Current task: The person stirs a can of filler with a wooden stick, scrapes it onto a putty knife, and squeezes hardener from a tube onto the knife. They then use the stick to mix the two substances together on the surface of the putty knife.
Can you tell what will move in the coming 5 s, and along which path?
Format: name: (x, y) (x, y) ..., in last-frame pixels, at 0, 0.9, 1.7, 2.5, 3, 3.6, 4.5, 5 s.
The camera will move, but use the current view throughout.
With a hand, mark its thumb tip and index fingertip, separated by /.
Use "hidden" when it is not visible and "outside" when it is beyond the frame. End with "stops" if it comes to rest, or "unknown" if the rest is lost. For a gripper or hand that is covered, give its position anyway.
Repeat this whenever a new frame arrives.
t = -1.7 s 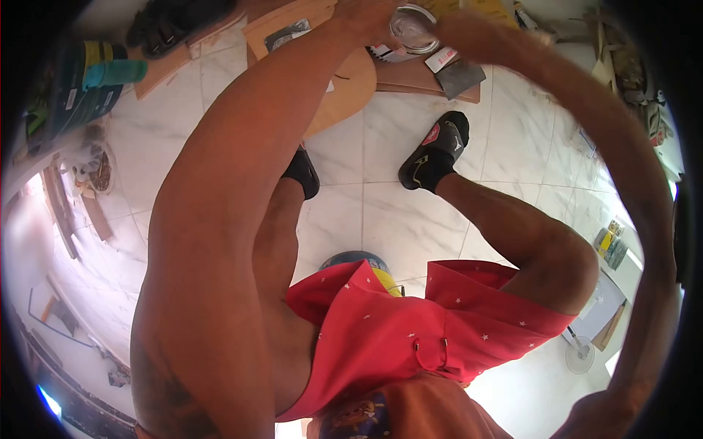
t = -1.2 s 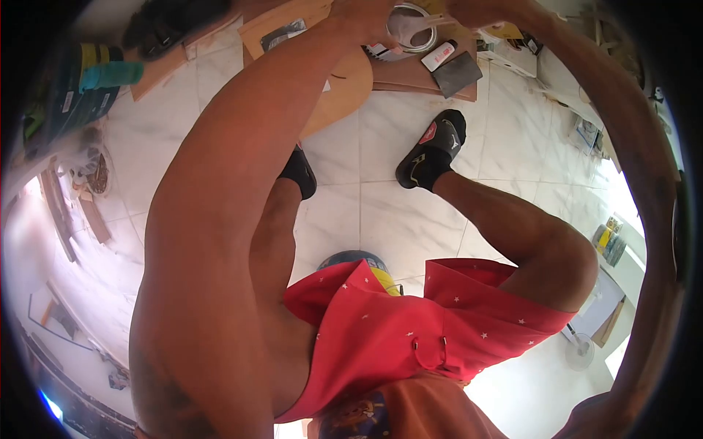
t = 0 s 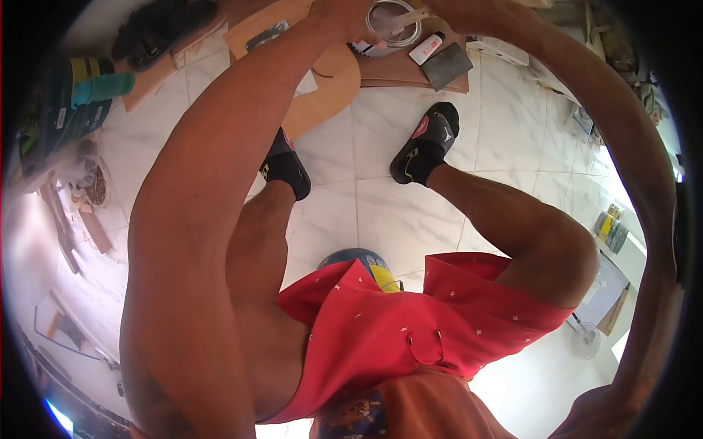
long wooden stirring stick: (420, 14) (473, 17) (464, 39) (462, 40) (459, 42) (455, 47) (465, 19) (497, 15)
dark metal putty knife blade: (268, 36) (268, 36) (268, 36) (268, 36) (268, 36) (268, 36) (280, 50) (268, 70)
white stained rectangular scraper: (305, 81) (299, 49) (262, 37) (267, 5) stops
left hand: (372, 42)/outside (302, 68)/(265, 28) (227, 40)/(223, 49) (322, 81)/(325, 71) (227, 94)/(230, 90) (191, 115)/(171, 107) (301, 61)/(246, 44) (268, 77)/(234, 72)
right hand: (447, 21)/(452, 16) (490, 26)/(484, 13) (464, 43)/(458, 33) (459, 46)/(452, 33) (464, 46)/(459, 38) (457, 49)/(444, 37) (471, 16)/(467, 19) (499, 3)/(498, 14)

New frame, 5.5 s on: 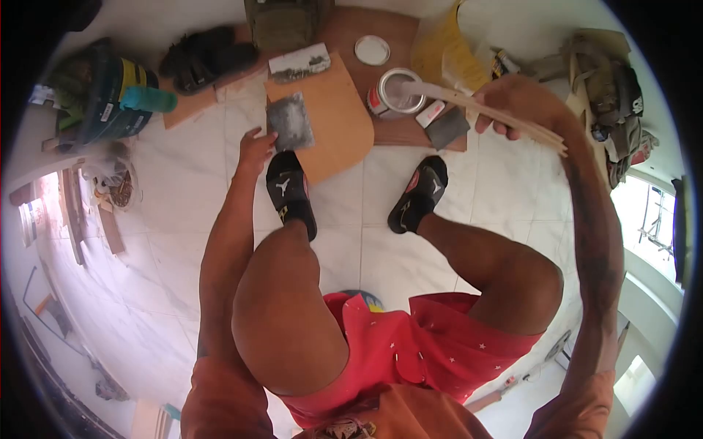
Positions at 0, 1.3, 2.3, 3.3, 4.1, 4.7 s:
long wooden stirring stick: (485, 111) (498, 115) (447, 156) (460, 160) stops
dark metal putty knife blade: (290, 122) (282, 126) (252, 176) stops
left hand: (276, 137)/(261, 131) (274, 134)/(253, 140) (367, 288)/(375, 275) (381, 277)/(387, 265) stops
right hand: (482, 96)/(478, 112) (504, 105)/(490, 115) (454, 157)/(434, 151) (471, 179)/(446, 162) stops

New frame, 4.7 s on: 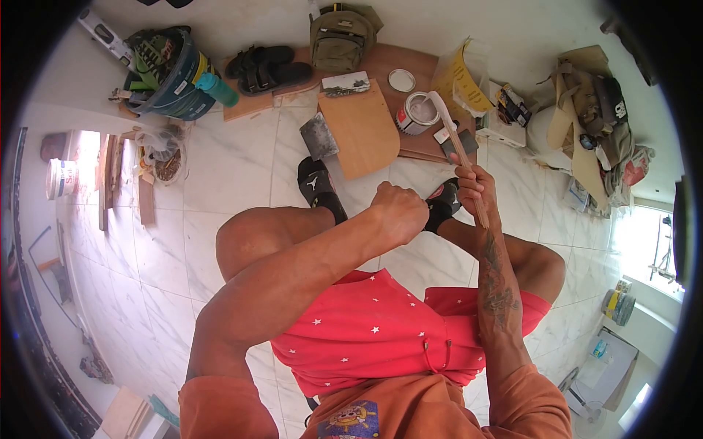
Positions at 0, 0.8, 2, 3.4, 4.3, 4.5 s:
long wooden stirring stick: (461, 153) (462, 154) (462, 153) (462, 154) (475, 138) (477, 132)
left hand: (402, 221)/(407, 215) (402, 221)/(406, 216) (402, 222)/(406, 216) (404, 220)/(407, 215) (320, 143)/(301, 149) (321, 139)/(305, 146)
right hand: (469, 166)/(451, 154) (469, 166)/(451, 155) (471, 166)/(452, 155) (469, 165)/(452, 156) (489, 141)/(474, 148) (488, 130)/(479, 141)

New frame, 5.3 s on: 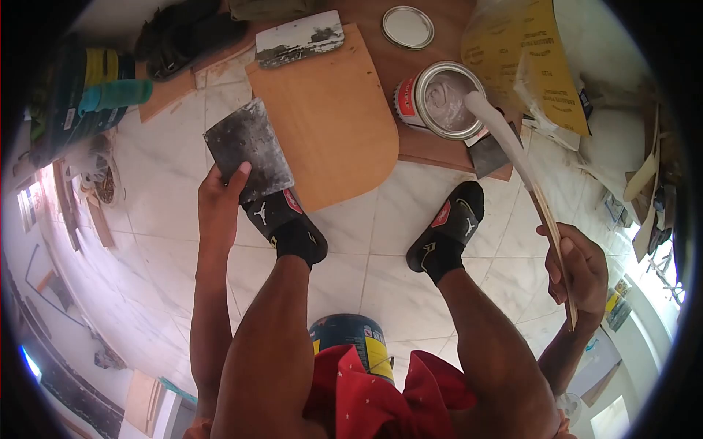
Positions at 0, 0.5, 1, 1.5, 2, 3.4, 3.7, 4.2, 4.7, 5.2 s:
long wooden stirring stick: (535, 192) (533, 198) (529, 212) (573, 269) (581, 265) (582, 261) (583, 257) (586, 261) (573, 262) (565, 243)
dark metal putty knife blade: (249, 151) (327, 154) (413, 120) (530, 122) (545, 164) (480, 115) (475, 110) (458, 101) (466, 90) (488, 90)
left hand: (245, 163)/(248, 155) (311, 156)/(315, 144) (399, 154)/(381, 145) (591, 148)/(544, 97) (587, 194)/(565, 148) (502, 123)/(480, 94) (496, 116)/(476, 93) (477, 106)/(456, 87) (487, 93)/(471, 66) (511, 96)/(490, 65)
right hand: (567, 236)/(542, 230) (561, 236)/(536, 230) (558, 244)/(534, 236) (585, 272)/(557, 268) (590, 262)/(563, 259) (590, 251)/(566, 255) (591, 250)/(566, 248) (594, 253)/(570, 256) (584, 271)/(557, 242) (568, 260)/(555, 226)

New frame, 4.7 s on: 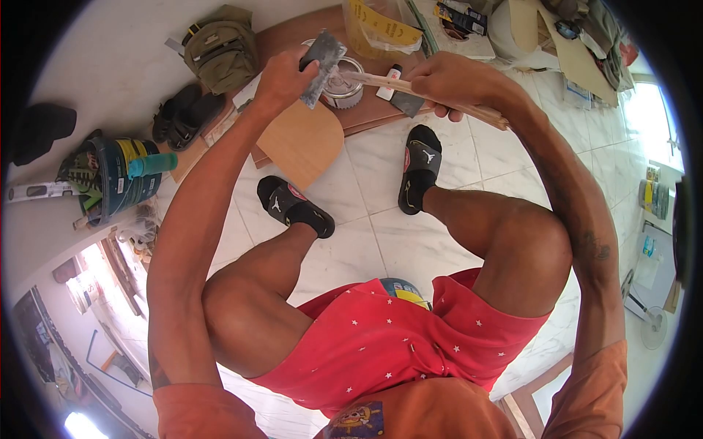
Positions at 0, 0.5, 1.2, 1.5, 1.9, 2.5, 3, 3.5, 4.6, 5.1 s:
long wooden stirring stick: (423, 93) (413, 90) (396, 86) (393, 85) (398, 85) (405, 87) (407, 90) (409, 93) (395, 87) (395, 85)
dark metal putty knife blade: (321, 68) (322, 61) (349, 62) (349, 61) (345, 63) (347, 60) (337, 63) (324, 69) (343, 60) (336, 63)
left hand: (317, 63)/(311, 58) (318, 57)/(310, 52) (343, 65)/(339, 55) (344, 66)/(339, 57) (342, 65)/(334, 62) (345, 62)/(337, 55) (335, 63)/(326, 60) (319, 67)/(313, 66) (338, 68)/(329, 67) (333, 69)/(324, 67)
right hand: (420, 87)/(409, 94) (414, 94)/(406, 89) (404, 98)/(387, 78) (398, 96)/(386, 77) (406, 93)/(390, 78) (421, 99)/(408, 84) (424, 97)/(410, 84) (412, 97)/(404, 94) (380, 83)/(392, 94) (383, 85)/(398, 95)

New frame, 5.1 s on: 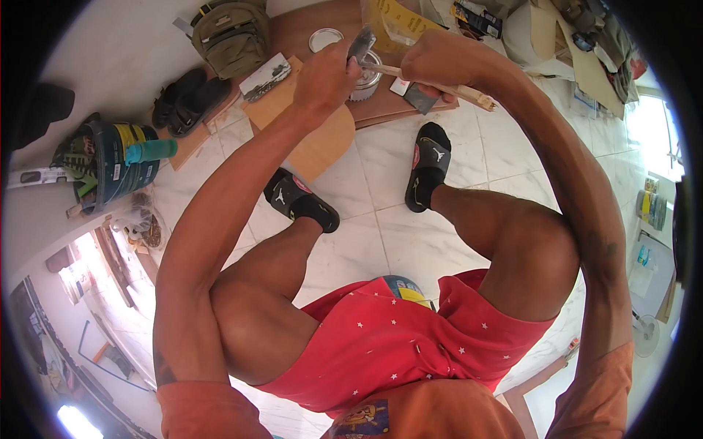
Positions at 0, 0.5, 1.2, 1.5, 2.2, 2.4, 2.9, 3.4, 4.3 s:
long wooden stirring stick: (426, 80) (435, 86) (439, 76) (442, 78) (431, 69) (429, 65) (435, 65) (442, 73) (448, 86)
dark metal putty knife blade: (360, 52) (352, 48) (361, 49) (351, 49) (367, 55) (372, 53) (368, 52) (368, 54) (345, 60)
left hand: (357, 57)/(347, 55) (349, 55)/(338, 53) (358, 57)/(348, 52) (348, 56)/(338, 54) (364, 57)/(352, 55) (369, 57)/(357, 57) (365, 57)/(353, 56) (365, 56)/(352, 51) (338, 58)/(328, 57)
right hand: (414, 78)/(427, 90) (423, 81)/(426, 90) (417, 58)/(422, 81) (427, 64)/(427, 81) (417, 61)/(408, 74) (415, 56)/(404, 73) (407, 47)/(408, 71) (414, 58)/(415, 78) (430, 76)/(426, 91)

